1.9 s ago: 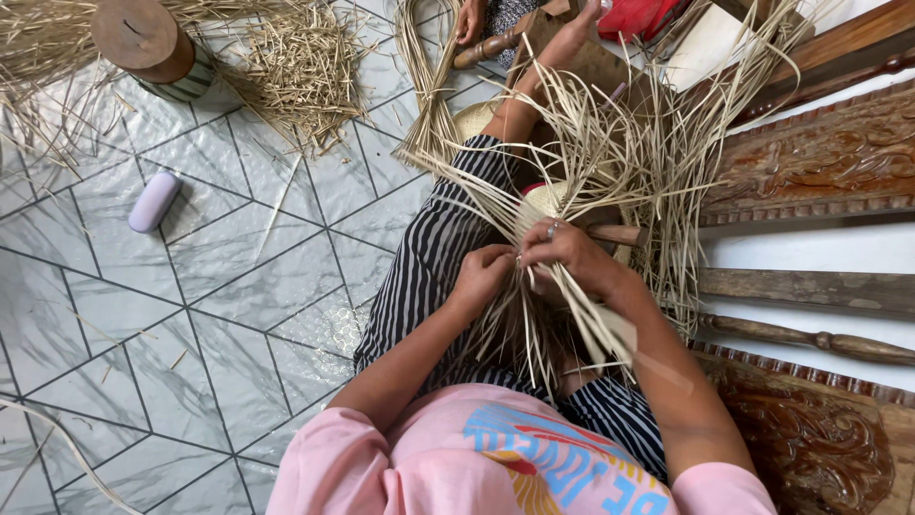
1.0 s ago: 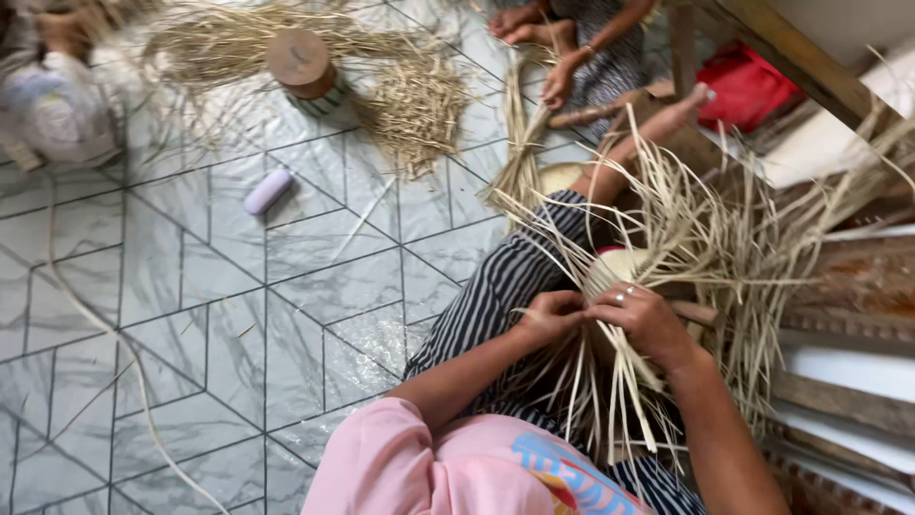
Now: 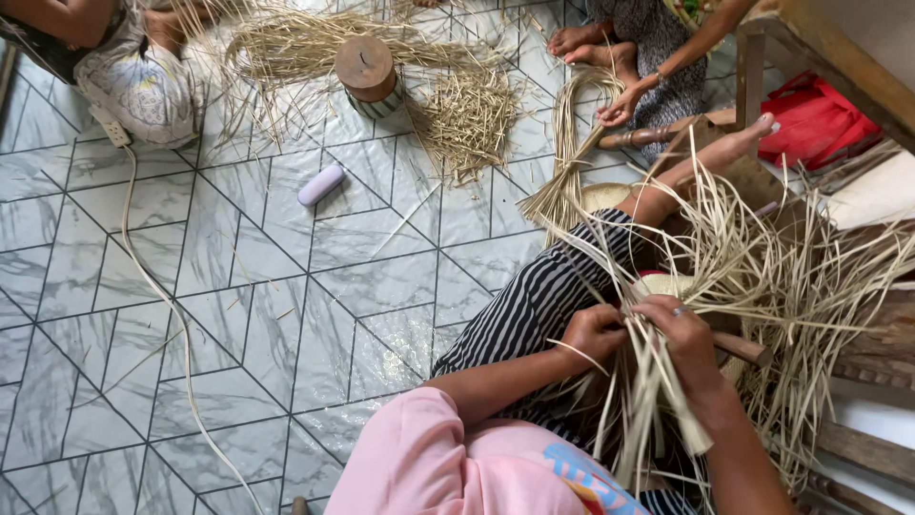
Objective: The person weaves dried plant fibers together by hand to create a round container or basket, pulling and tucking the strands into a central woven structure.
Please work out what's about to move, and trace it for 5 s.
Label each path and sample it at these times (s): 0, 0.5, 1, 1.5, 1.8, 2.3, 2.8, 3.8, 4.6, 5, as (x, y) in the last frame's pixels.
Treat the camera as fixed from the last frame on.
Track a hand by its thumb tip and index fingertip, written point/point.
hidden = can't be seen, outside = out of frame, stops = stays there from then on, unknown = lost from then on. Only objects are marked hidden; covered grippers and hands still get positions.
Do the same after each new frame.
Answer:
partly woven straw basket on round wooden mold: (665, 318) (670, 313) (672, 315) (674, 315) (678, 313) (678, 314) (681, 318) stops
left hand: (632, 334)/(629, 326) (635, 324)/(628, 325) (644, 328)/(635, 324) (643, 324)/(640, 318) (647, 323)/(644, 317) (653, 325)/(651, 323) (651, 316)/(649, 318) (656, 323)/(653, 319) (660, 318)/(655, 313) (662, 318)/(660, 315)
right hand: (639, 322)/(630, 309) (645, 328)/(634, 319) (650, 339)/(642, 335) (637, 314)/(643, 304) (661, 336)/(653, 335) (650, 312)/(655, 314) (651, 303)/(654, 298) (669, 328)/(663, 322) (654, 298)/(653, 300) (654, 307)/(670, 296)

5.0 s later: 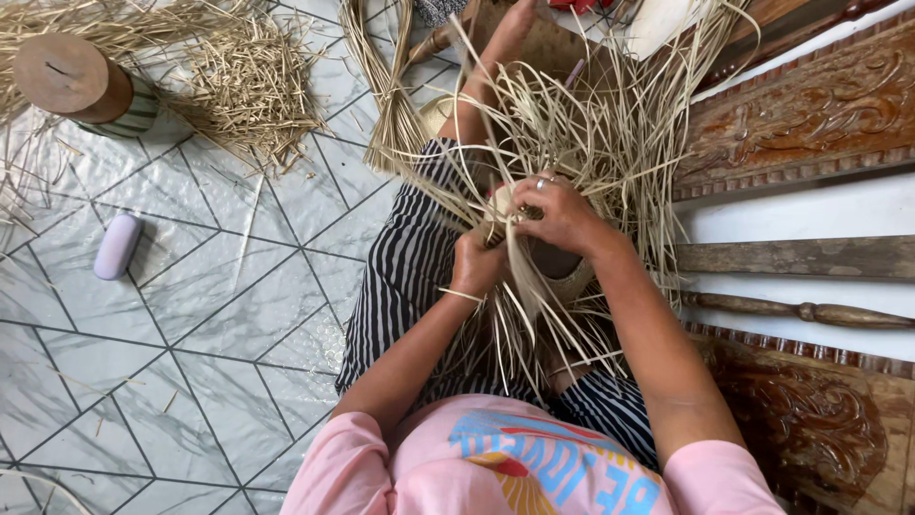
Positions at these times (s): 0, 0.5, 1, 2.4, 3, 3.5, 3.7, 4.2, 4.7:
right hand: (508, 231)/(517, 213) (505, 232)/(530, 223) (529, 249)/(537, 249) (529, 216)/(520, 218) (510, 216)/(503, 189) (523, 197)/(533, 173) (559, 273)/(552, 260) (549, 235)/(549, 228) (514, 186)/(503, 170)

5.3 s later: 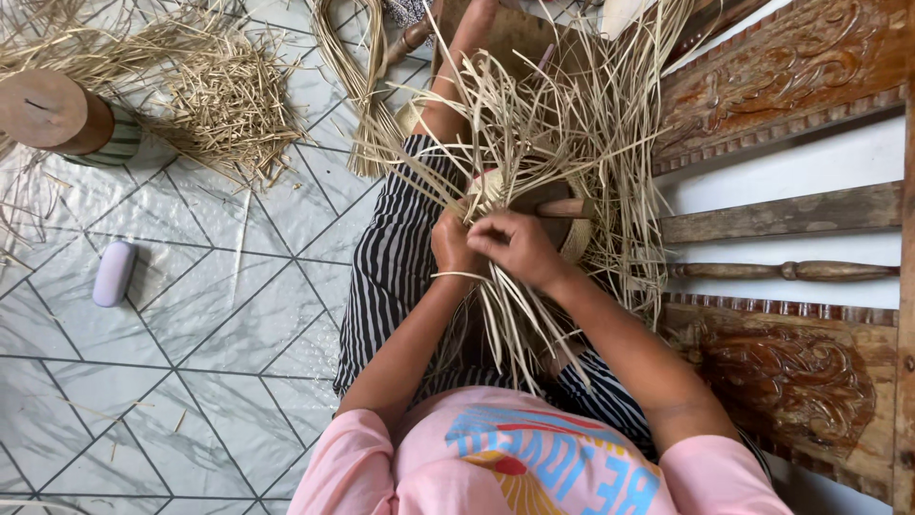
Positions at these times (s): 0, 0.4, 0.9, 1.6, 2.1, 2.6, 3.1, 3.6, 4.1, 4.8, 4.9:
left hand: (483, 223)/(474, 210) (453, 204)/(455, 226) (490, 226)/(475, 236) (238, 228)/(247, 218) (414, 260)/(415, 251) (442, 279)/(442, 272) (429, 307)/(434, 298) (436, 307)/(445, 303) (439, 297)/(446, 284) (461, 254)/(460, 242) (465, 258)/(453, 255)
right hand: (467, 245)/(468, 240) (484, 314)/(496, 309) (498, 343)/(500, 337) (517, 323)/(510, 311) (669, 427)/(664, 401) outside (479, 347)/(467, 357) (473, 315)/(462, 302) (484, 331)/(480, 328) (623, 307)/(612, 302) (611, 266)/(607, 264)

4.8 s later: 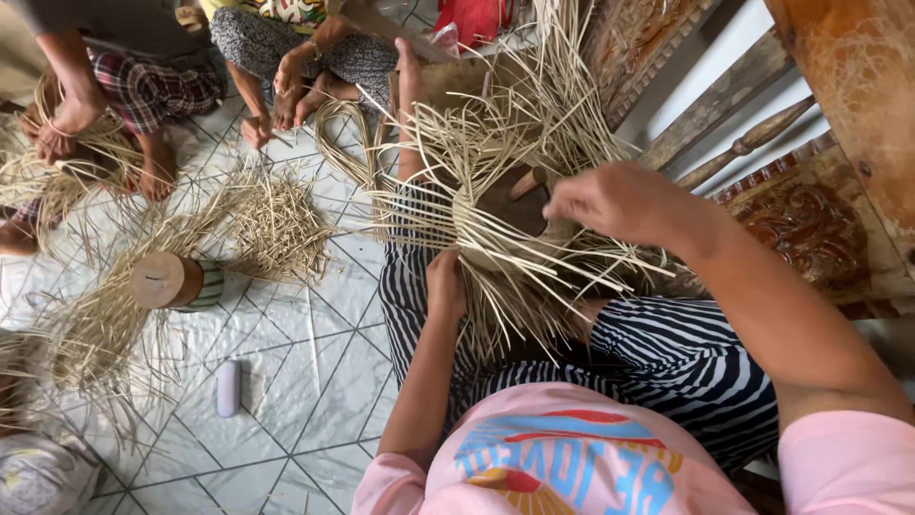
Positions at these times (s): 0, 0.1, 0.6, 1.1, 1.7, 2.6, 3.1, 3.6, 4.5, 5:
left hand: (458, 256)/(459, 248) (449, 250)/(441, 252) (461, 214)/(465, 205) (467, 211)/(465, 211) (466, 210)/(464, 213) (435, 294)/(439, 295) (365, 332)/(366, 314) (463, 242)/(458, 241) (445, 269)/(446, 270) (453, 257)/(458, 260)
right hand: (560, 223)/(554, 225) (554, 201)/(553, 203) (481, 227)/(480, 227) (475, 197)/(476, 197) (436, 300)/(440, 303) (597, 172)/(595, 167) (500, 204)/(499, 204) (467, 223)/(469, 221) (495, 217)/(481, 208) (498, 246)/(485, 207)

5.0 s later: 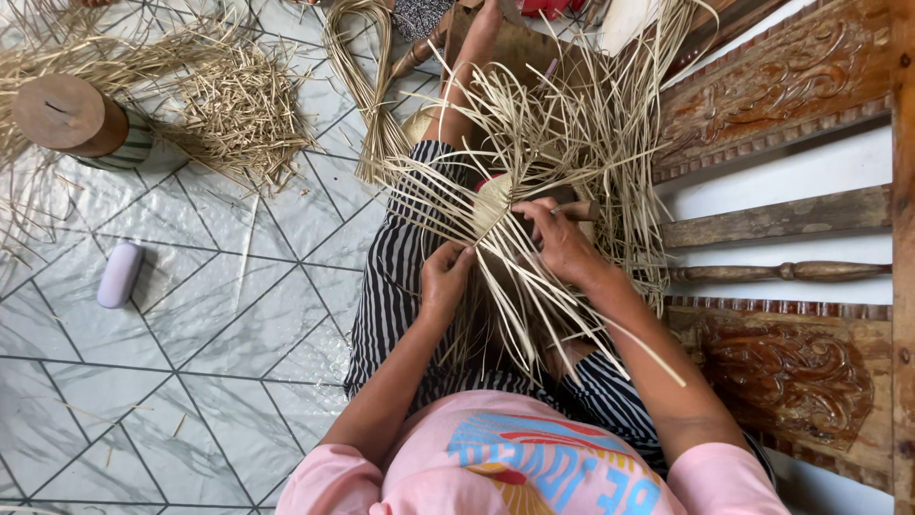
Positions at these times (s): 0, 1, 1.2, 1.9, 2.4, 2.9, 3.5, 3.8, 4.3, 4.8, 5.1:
left hand: (472, 250)/(473, 254) (478, 255)/(477, 248) (475, 251)/(478, 249) (479, 254)/(477, 245) (480, 255)/(478, 247) (480, 258)/(480, 248) (477, 254)/(476, 253) (481, 249)/(485, 246) (484, 248)/(481, 235) (481, 244)/(484, 240) (485, 238)/(486, 242)
right hand: (519, 256)/(523, 211) (490, 250)/(478, 238) (461, 253)/(464, 243) (518, 221)/(505, 218) (505, 231)/(503, 223) (487, 263)/(484, 259) (488, 267)/(486, 265) (489, 258)/(485, 257) (493, 259)/(490, 256) (476, 233)/(470, 219) (500, 256)/(493, 253)

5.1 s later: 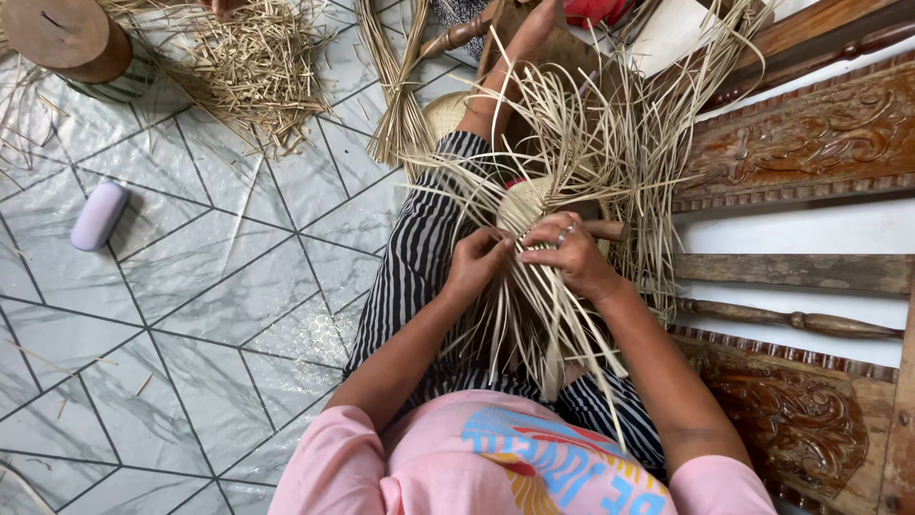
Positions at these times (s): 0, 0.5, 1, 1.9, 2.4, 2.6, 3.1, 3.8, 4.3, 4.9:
left hand: (512, 240)/(510, 244) (513, 243)/(513, 239) (522, 241)/(521, 236) (520, 238)/(517, 235) (517, 234)/(517, 231) (530, 233)/(526, 230) (527, 229)/(521, 224) (524, 227)/(523, 225) (533, 231)/(519, 229) (531, 227)/(530, 222)
right hand: (529, 261)/(520, 257) (505, 229)/(506, 228) (533, 256)/(531, 251) (519, 238)/(517, 235) (525, 247)/(523, 248) (534, 240)/(529, 239) (536, 248)/(533, 245) (522, 237)/(523, 219) (521, 217)/(520, 214) (525, 211)/(528, 212)

